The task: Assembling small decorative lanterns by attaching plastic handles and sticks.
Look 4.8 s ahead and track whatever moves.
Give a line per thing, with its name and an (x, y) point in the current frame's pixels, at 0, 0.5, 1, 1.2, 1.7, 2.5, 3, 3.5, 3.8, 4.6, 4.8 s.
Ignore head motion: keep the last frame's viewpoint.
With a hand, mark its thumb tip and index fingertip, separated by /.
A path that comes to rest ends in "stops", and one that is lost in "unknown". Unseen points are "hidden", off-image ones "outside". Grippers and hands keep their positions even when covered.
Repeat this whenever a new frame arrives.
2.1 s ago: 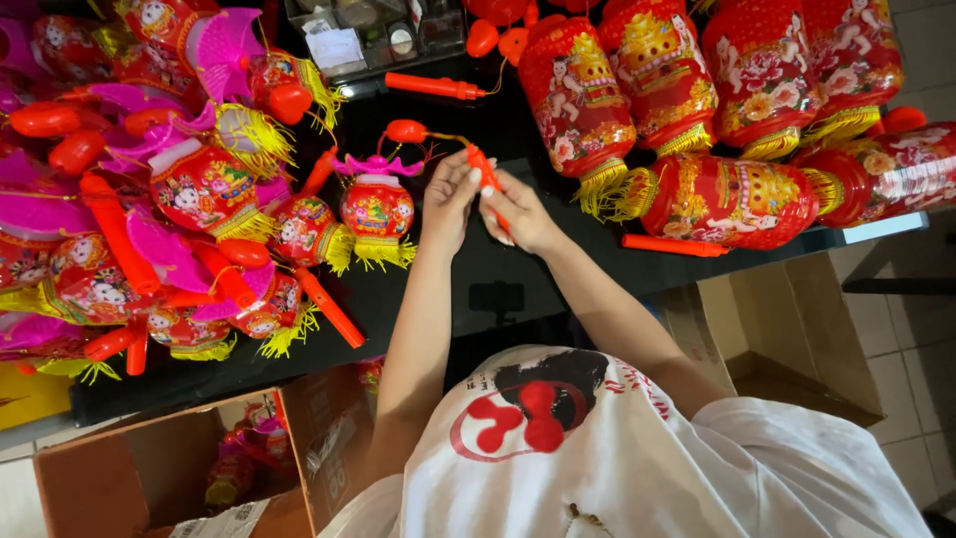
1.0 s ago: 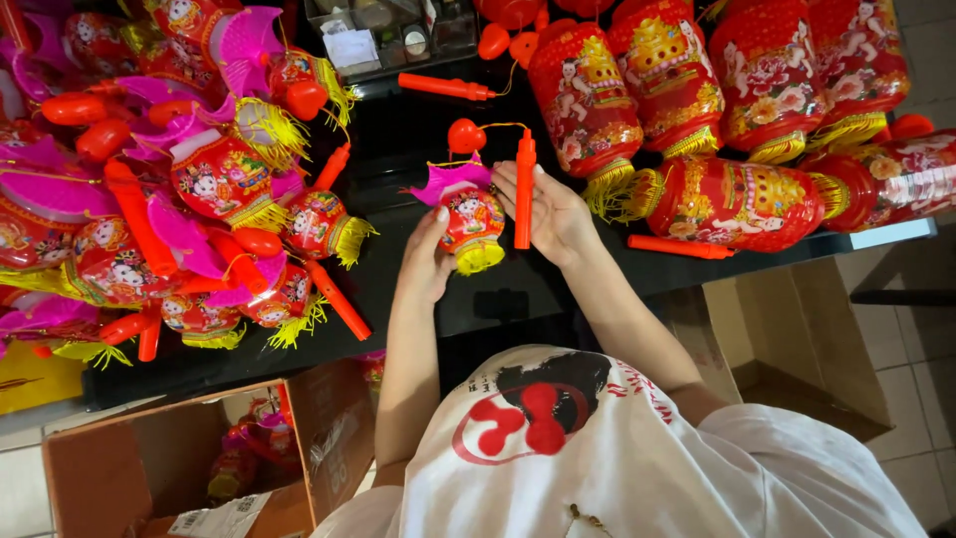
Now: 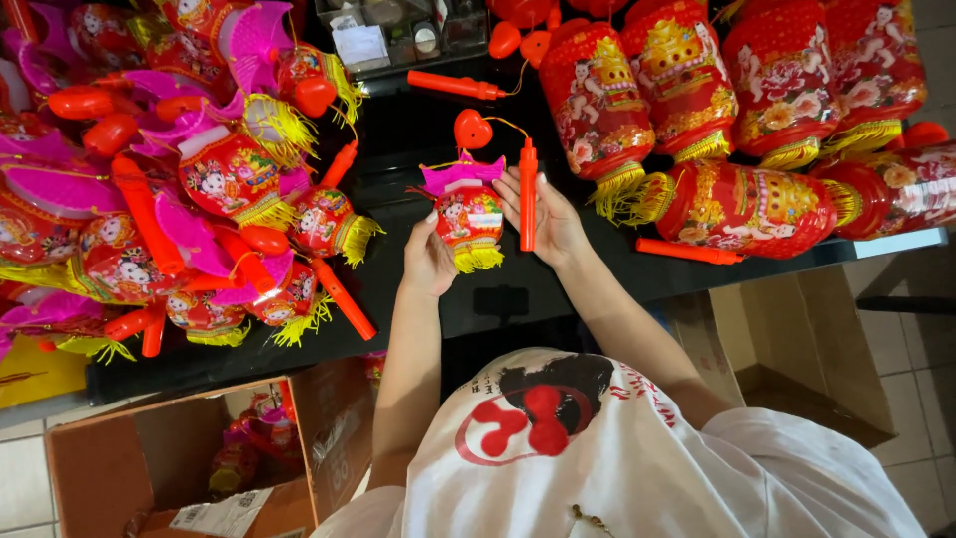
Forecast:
small red lantern with pink roof: (471, 215) (469, 217) (478, 225) (476, 233) (471, 258) (452, 223) (457, 206) (389, 180) stops
red plastic handle tube: (527, 203) (526, 202) (542, 220) (526, 201) (535, 214) (529, 209) (523, 201) (533, 194) (524, 194) (499, 181) (506, 180)
left hand: (436, 206)/(466, 201) (435, 212)/(461, 202) (488, 270)/(460, 193) (468, 308)/(487, 234) (473, 317)/(498, 267) (466, 217)/(443, 207) (476, 253)/(454, 231) (513, 197)/(508, 187) (512, 180)/(517, 157) (478, 167)/(482, 141) (470, 164)/(484, 141)
right hand: (539, 172)/(510, 169) (534, 175)/(509, 168) (528, 232)/(525, 200) (552, 260)/(540, 255) (562, 270)/(539, 274) (535, 178)/(524, 166) (518, 198)/(512, 181) (543, 171)/(515, 181) (525, 176)/(516, 182) (513, 196)/(502, 176) (515, 192)/(507, 169)

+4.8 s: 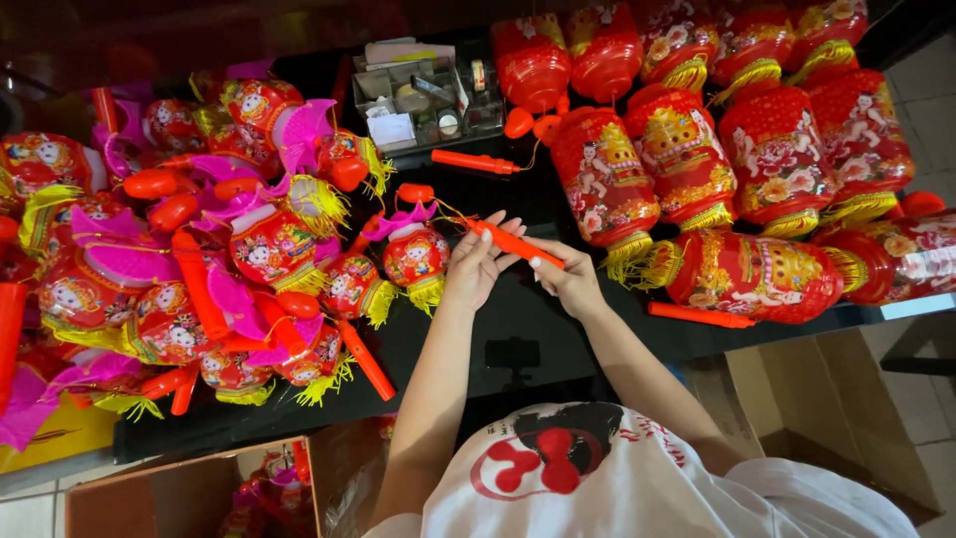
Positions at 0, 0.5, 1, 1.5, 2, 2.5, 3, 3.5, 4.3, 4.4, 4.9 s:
red plastic handle tube: (523, 248) (518, 248) (517, 247) (517, 244) (515, 244) (517, 247) (486, 291) (538, 209) (521, 240) stops
blue and white battery: hidden hidden hidden hidden hidden hidden (467, 245) (484, 256) (475, 244) (477, 240) (519, 180)
left hand: (490, 234)/(503, 212) (480, 233)/(491, 219) (478, 231)/(489, 218) (477, 232)/(486, 217) (473, 231)/(482, 217) (465, 228)/(476, 216) (450, 222)/(470, 216) (465, 226)/(486, 223) (460, 224)/(477, 217) (460, 224)/(478, 217) (458, 221)/(475, 210)
right hand: (531, 259)/(524, 238) (533, 261)/(533, 250) (532, 261)/(534, 246) (540, 254)/(539, 244) (533, 257)/(537, 242) (531, 262)/(535, 248) (484, 304)/(479, 295) (535, 188)/(537, 164) (470, 256)/(472, 222) (483, 256)/(484, 222) (513, 204)/(534, 173)

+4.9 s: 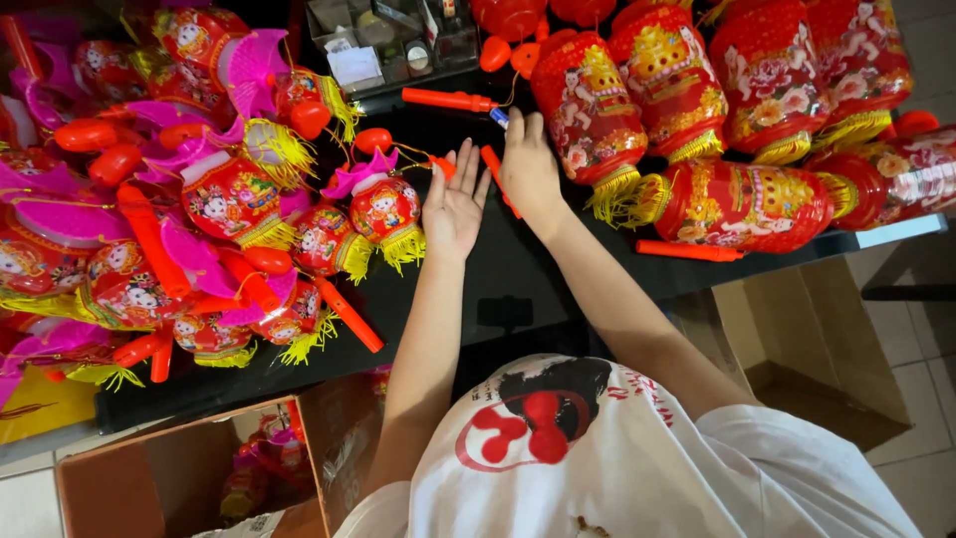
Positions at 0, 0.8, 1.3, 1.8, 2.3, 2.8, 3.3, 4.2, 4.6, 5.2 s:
red plastic handle tube: (499, 179) (492, 186) (524, 196) (475, 197) (492, 204) (495, 201) (498, 200) (504, 192) stops
blue and white battery: (499, 117) (521, 144) stops
left hand: (436, 164)/(454, 152) (451, 173)/(459, 155) (465, 183)/(466, 171) (445, 179)/(453, 168) (456, 176)/(463, 159) (462, 174)/(465, 154) stops
right hand: (494, 145)/(516, 109) (491, 207)/(489, 169) (513, 203)/(546, 186) (488, 222)/(491, 224) (494, 221)/(505, 209) (497, 220)/(515, 214) (498, 217)/(514, 208) (508, 211)/(522, 196) (508, 210)/(526, 190) (511, 206)/(519, 199)

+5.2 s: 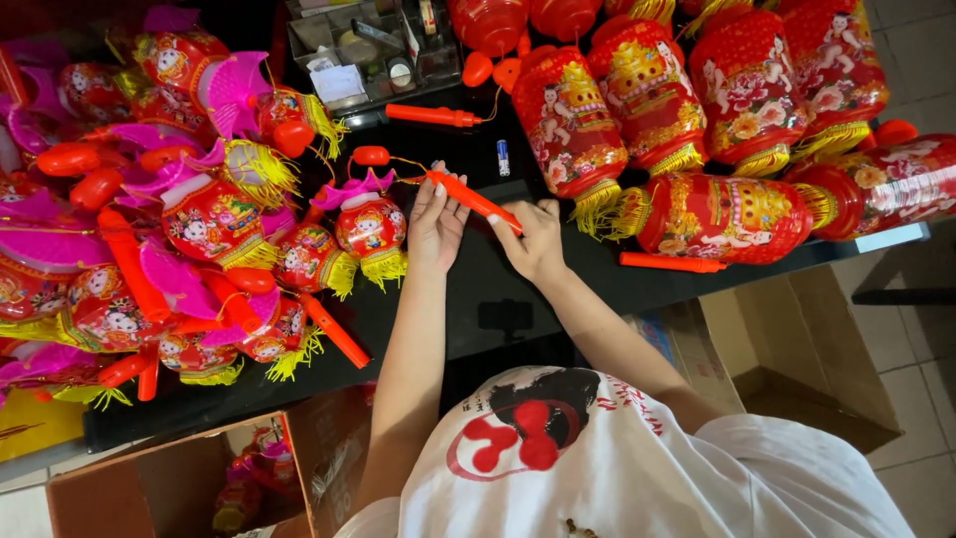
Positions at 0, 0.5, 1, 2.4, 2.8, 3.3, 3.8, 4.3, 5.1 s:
small red lantern with pink roof: (370, 226) (370, 226) (370, 226) (495, 292) (479, 292) (423, 341) (244, 422) (271, 420) (292, 463)
red plastic handle tube: (482, 205) (486, 209) (491, 213) (544, 215) (525, 213) (434, 266) (246, 381) hidden hidden
left hand: (443, 188)/(440, 166) (447, 192)/(443, 169) (464, 199)/(458, 172) (471, 282)/(444, 234) (443, 294)/(471, 263) (324, 362)/(373, 284) (180, 481)/(204, 408) (224, 445)/(262, 403) (257, 465)/(280, 456)
right hand: (491, 220)/(499, 212) (496, 218)/(504, 195) (483, 225)/(495, 205) (556, 211)/(532, 207) (535, 207)/(514, 207) (450, 297)/(437, 285) (288, 380)/(247, 371) (334, 466)/(314, 435) (331, 467)/(313, 471)

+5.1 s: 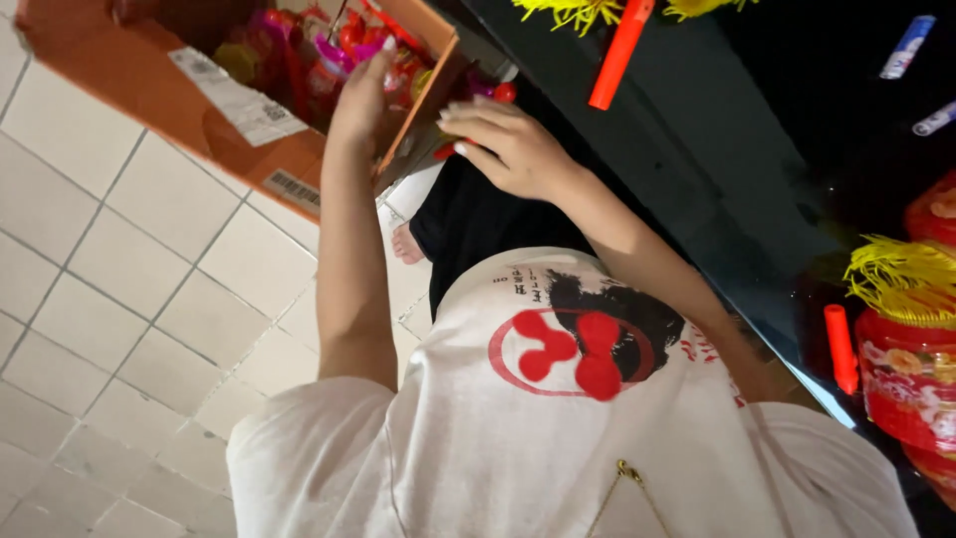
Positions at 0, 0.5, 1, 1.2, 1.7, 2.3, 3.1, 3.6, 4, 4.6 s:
small red lantern with pink roof: (391, 78) (565, 140) stops
larger red lantern with pink roof and handle: (475, 93) (475, 93) (487, 113) (492, 121) (505, 144) (837, 179) (888, 169) (879, 159) (916, 215) outside
orange cardboard box: (246, 82) (272, 63) (304, 40) (304, 40) (304, 40) (304, 40) (362, 63) (413, 78) (465, 111) (465, 111)
left hand: (390, 42)/(383, 54) (458, 101)/(458, 73) (533, 74)/(522, 60) (538, 87)/(539, 67) (502, 165)/(525, 137) (863, 205)/(951, 108) (501, 160)/(501, 149) (563, 199)/(541, 155) (802, 236)/(884, 119) (948, 60)/outside
right hand: (460, 144)/(441, 125) (757, 133)/(742, 108) (876, 118)/(871, 94) (863, 131)/(853, 112) (869, 126)/(854, 100) (787, 221)/(853, 113) (916, 202)/(944, 142) (899, 192)/(948, 138) (864, 259)/outside (855, 223)/outside

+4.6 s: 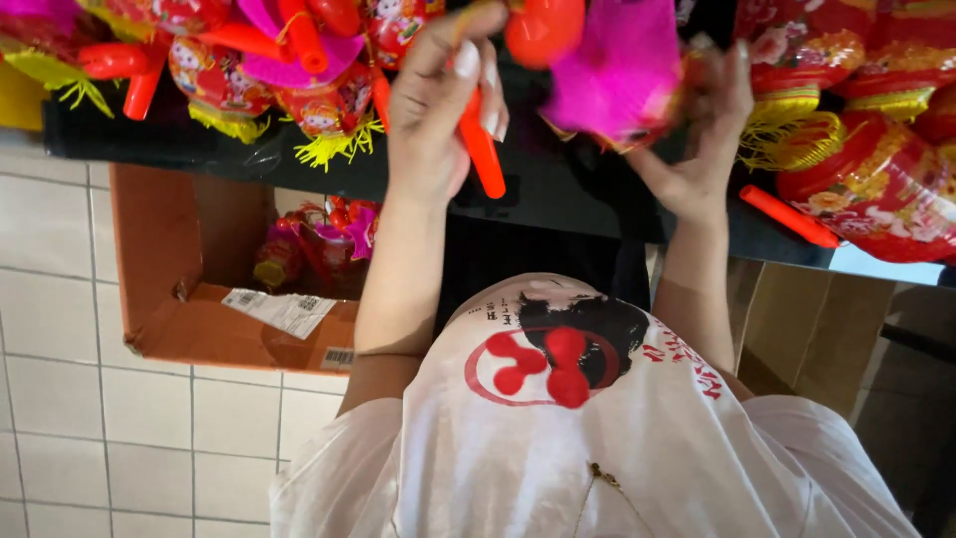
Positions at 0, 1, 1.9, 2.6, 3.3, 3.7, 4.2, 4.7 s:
larger red lantern with pink roof and handle: (624, 87) (586, 101) (622, 97) hidden hidden (664, 81) (649, 95) (662, 99)
left hand: (472, 57)/(494, 17) (572, 192)/outside (605, 96)/(556, 52) (591, 185)/(603, 151) (589, 210)/(636, 175) (533, 160)/(549, 160) (563, 193)/(587, 178) (567, 96)/(579, 90)
right hand: (626, 137)/(741, 54) (792, 176)/(793, 116) (663, 101)/(712, 91) unknown

